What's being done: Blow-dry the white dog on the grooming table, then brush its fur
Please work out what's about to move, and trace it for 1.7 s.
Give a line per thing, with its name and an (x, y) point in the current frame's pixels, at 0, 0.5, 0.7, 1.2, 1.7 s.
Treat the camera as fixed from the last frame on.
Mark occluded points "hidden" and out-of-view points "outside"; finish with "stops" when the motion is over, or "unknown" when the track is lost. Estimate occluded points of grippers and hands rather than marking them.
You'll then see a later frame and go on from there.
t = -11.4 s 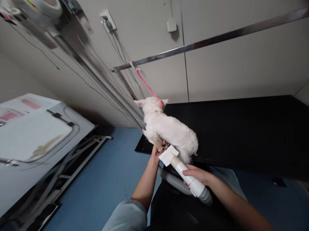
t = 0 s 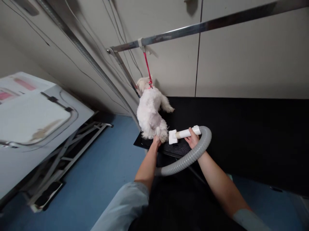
white dryer nozzle with gray hose: (184, 133) (180, 132) (180, 130) (180, 125) (189, 132)

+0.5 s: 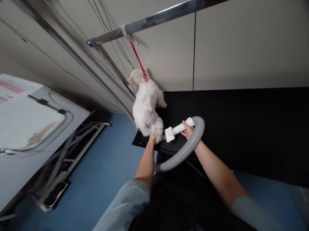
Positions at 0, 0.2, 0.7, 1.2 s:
white dryer nozzle with gray hose: (179, 128) (179, 127) (178, 122) (187, 129)

